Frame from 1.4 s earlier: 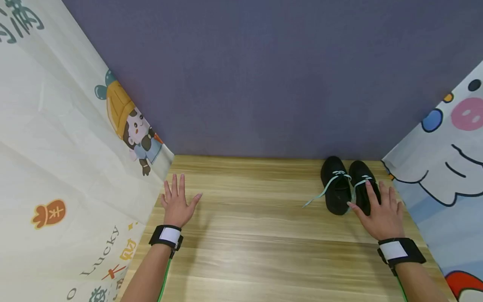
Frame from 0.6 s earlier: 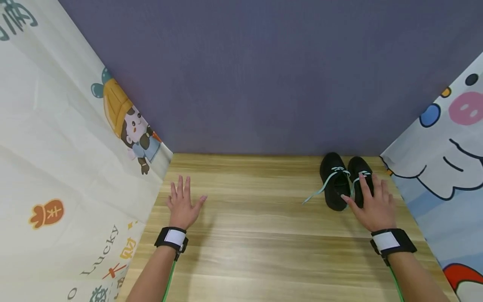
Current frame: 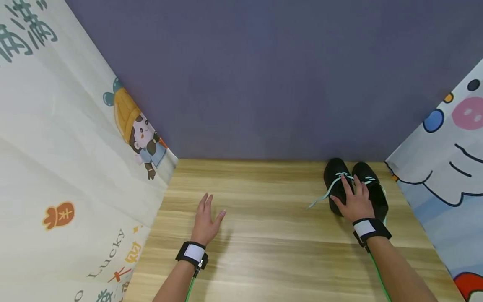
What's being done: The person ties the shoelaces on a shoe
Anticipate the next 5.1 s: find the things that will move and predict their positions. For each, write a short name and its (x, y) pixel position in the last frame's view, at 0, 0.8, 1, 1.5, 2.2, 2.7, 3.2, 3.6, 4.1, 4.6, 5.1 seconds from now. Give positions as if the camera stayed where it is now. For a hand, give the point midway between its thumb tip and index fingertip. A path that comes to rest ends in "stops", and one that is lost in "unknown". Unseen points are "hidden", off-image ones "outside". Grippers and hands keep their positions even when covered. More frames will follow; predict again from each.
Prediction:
black leather shoe: (337, 185) (340, 183) (339, 185) (321, 194) (297, 212) (282, 227) (277, 232) stops
mint green shoelace: (341, 176) (344, 175) (341, 176) (323, 185) (299, 201) (284, 217) (279, 221) stops
left hand: (219, 205) (232, 215) (234, 218) (236, 218) (246, 220) (260, 229) (269, 232) (273, 233) (274, 238) (252, 225) (243, 221)
right hand: (342, 187) (339, 191) (336, 192) (320, 203) (296, 226) (280, 246) (281, 237) (292, 218) (294, 227) (311, 226) (322, 224)

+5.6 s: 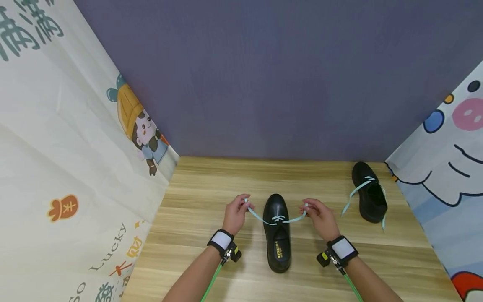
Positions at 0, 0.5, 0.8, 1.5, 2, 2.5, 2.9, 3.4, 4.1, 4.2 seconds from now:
left hand: (252, 201) (270, 206) (273, 206) (279, 208) (278, 207) (279, 211) (278, 212) (277, 213) (246, 224) (244, 226)
right hand: (308, 206) (290, 205) (285, 205) (283, 205) (278, 210) (278, 215) (280, 219) (279, 219) (322, 219) (327, 221)

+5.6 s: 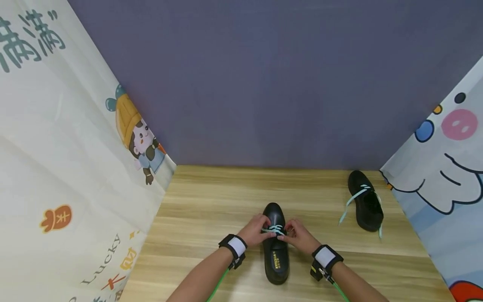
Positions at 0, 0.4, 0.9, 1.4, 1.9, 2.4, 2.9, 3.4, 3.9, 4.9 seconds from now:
left hand: (275, 232) (271, 239) (265, 239) (267, 234) (267, 228) (271, 219) (277, 221) stops
right hand: (285, 235) (287, 239) (295, 241) (295, 239) (295, 234) (288, 221) (283, 218) (282, 221) (281, 218) (278, 223)

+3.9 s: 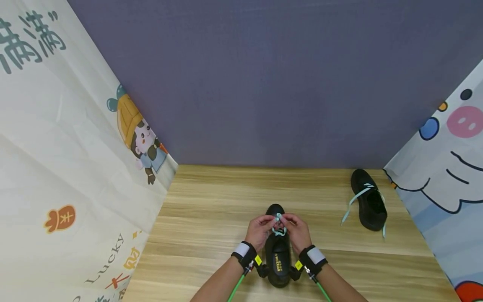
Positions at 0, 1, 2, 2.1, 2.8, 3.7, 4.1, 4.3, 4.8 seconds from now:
right hand: (283, 218) (280, 222) (281, 226) (282, 226) (278, 232) (278, 232) (281, 228) stops

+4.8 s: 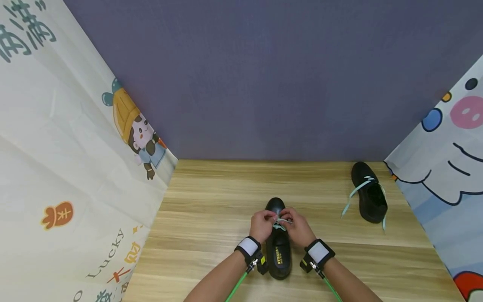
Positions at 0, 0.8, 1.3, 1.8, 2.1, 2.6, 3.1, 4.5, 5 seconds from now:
left hand: (280, 218) (278, 221) (278, 223) (272, 222) (267, 225) (268, 226) (275, 227) stops
right hand: (282, 219) (280, 227) (278, 229) (283, 232) (288, 233) (289, 234) (283, 225) (289, 226) (297, 226)

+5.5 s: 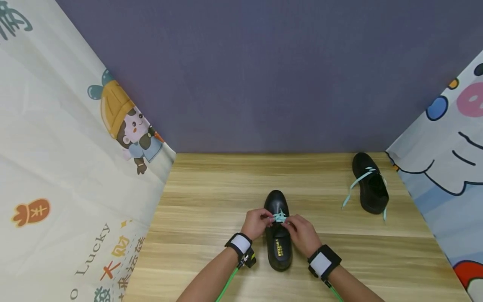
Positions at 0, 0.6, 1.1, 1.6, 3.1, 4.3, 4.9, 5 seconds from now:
black leather shoe: (278, 230) (278, 230) (278, 230) (278, 230) (279, 227) (231, 188) (214, 177) (212, 177)
mint green shoelace: (280, 217) (279, 220) (278, 219) (279, 219) (277, 219) (230, 182) (212, 173) (211, 172)
left hand: (276, 221) (269, 225) (270, 224) (272, 224) (299, 238) (241, 192) (222, 182) (220, 181)
right hand: (287, 227) (292, 227) (288, 225) (291, 219) (308, 223) (305, 228) (310, 231) (311, 231)

